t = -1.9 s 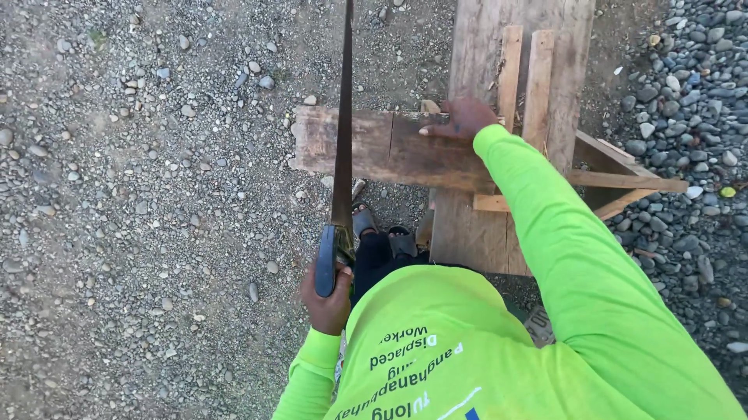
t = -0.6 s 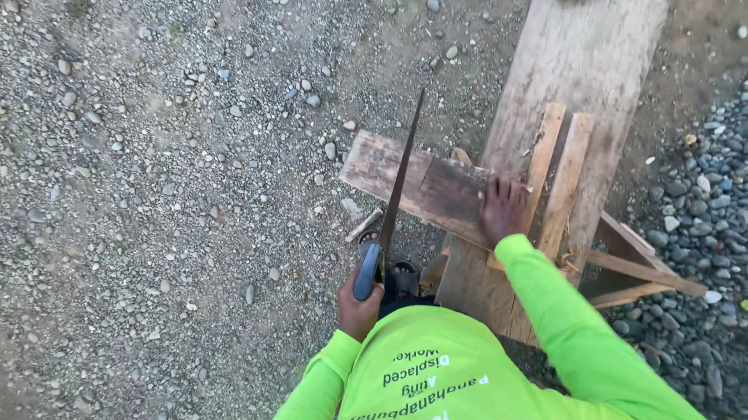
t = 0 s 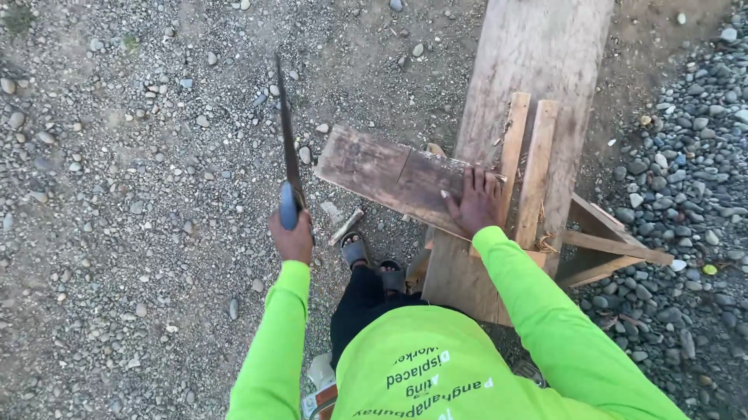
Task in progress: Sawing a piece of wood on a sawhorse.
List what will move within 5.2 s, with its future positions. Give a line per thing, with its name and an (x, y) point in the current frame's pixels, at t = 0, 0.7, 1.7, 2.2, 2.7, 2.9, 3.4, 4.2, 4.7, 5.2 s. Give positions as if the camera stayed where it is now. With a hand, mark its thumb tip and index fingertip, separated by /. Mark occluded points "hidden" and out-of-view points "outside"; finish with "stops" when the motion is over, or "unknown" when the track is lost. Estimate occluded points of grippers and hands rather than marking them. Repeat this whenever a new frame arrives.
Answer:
hand saw with blue-grey handle: (291, 163) (313, 161) (305, 162) (293, 153) (347, 199) (386, 217) (387, 224) (392, 217) stops
short dark weathered wooden plank: (407, 182) (410, 194) (400, 196) (398, 188) (397, 189) stops
left hand: (304, 211)/(294, 209) (316, 174)/(312, 173) (303, 185)/(296, 186) (300, 184)/(289, 187) (345, 259)/(337, 250) (380, 279)/(364, 259) (388, 284)/(372, 259) (392, 268)/(378, 244) stops
right hand: (446, 193)/(471, 163) (458, 205)/(480, 177) (452, 185)/(472, 163) (441, 188)/(468, 163) (440, 186)/(465, 162) (442, 187)/(467, 162) (442, 186)/(466, 160) (441, 198)/(464, 167) (483, 176)/(519, 185) (480, 174)/(520, 187)

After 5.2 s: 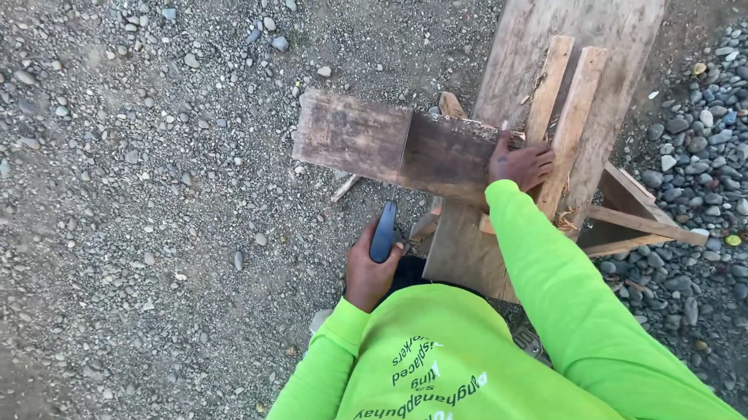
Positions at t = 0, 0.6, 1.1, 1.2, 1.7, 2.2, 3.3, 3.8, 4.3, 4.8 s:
hand saw with blue-grey handle: (397, 178) (383, 244) (407, 137) (411, 136) (387, 217) (393, 214) (407, 150) (404, 160) (405, 157) (411, 130)
left hand: (399, 244)/(381, 214) (377, 331)/(363, 295) (407, 187)/(395, 163) (412, 187)/(397, 165) (377, 314)/(360, 282) (381, 307)/(359, 265) (403, 205)/(391, 184) (397, 215)/(383, 196) (402, 216)/(388, 192) (407, 179)/(393, 165)
right hand: (504, 129)/(549, 146) (510, 128)/(551, 146) (499, 130)/(548, 145) (502, 130)/(548, 143) (503, 134)/(528, 126) (487, 138)/(520, 132) (484, 133)/(522, 130) (487, 132)/(523, 129) (484, 133)/(520, 130) (484, 139)/(521, 136)

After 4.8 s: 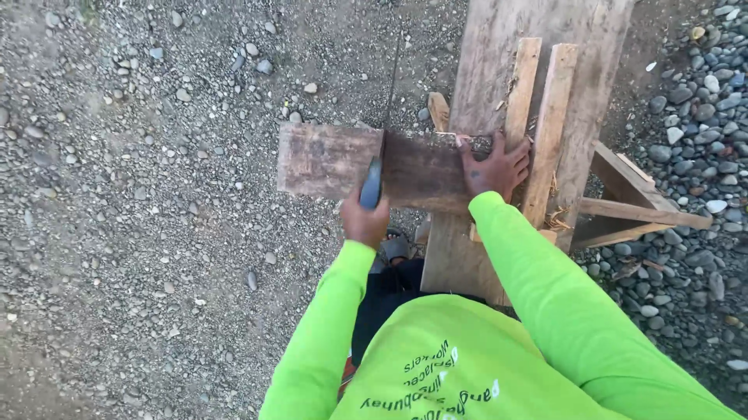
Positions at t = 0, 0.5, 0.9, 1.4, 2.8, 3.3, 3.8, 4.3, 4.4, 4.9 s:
hand saw with blue-grey handle: (382, 146) (374, 208) (381, 152) (375, 204) (382, 143) (387, 147) (385, 149) (384, 152) (386, 153) (377, 247)
left hand: (384, 196)/(369, 182) (376, 275)/(351, 251) (383, 208)/(368, 187) (377, 261)/(363, 239) (390, 190)/(376, 175) (398, 192)/(378, 157) (401, 195)/(383, 168) (394, 197)/(377, 172) (396, 197)/(377, 170) (377, 326)/(358, 298)
right hand: (459, 143)/(498, 133) (462, 133)/(501, 125) (463, 139)/(501, 129) (462, 135)/(499, 127) (459, 149)/(495, 139) (444, 154)/(461, 128) (437, 160)/(462, 137) (441, 161)/(467, 135) (439, 161)/(466, 135) (441, 163)/(464, 140)

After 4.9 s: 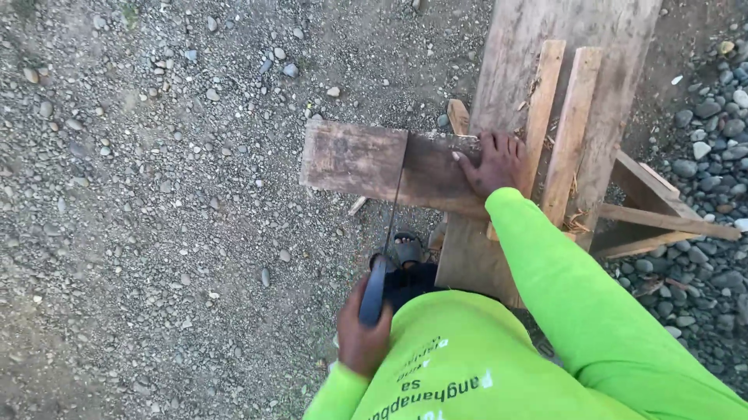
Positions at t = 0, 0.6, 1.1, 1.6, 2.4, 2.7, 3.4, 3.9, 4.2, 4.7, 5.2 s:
hand saw with blue-grey handle: (390, 228) (405, 135) (387, 227) (409, 123) (399, 160) (410, 140) (407, 156) (391, 242) (399, 214) (407, 171) (409, 157)
short dark weathered wooden plank: (408, 168) (406, 168) (408, 160) (409, 159) (406, 162) (412, 160) (412, 153) (415, 156) (413, 158) (413, 155) (414, 152)
left hand: (386, 303)/(369, 276) (407, 176)/(396, 165) (378, 316)/(361, 287) (409, 170)/(396, 151) (397, 207)/(388, 194) (415, 185)/(401, 170) (412, 206)/(396, 182) (386, 317)/(371, 289) (396, 280)/(379, 255) (410, 226)/(392, 202) (409, 210)/(390, 189)
right hand: (457, 155)/(481, 134) (454, 160)/(482, 132) (455, 153)/(482, 128) (454, 154)/(483, 127) (453, 157)/(483, 131) (456, 156)/(485, 130) (459, 154)/(491, 124) stops

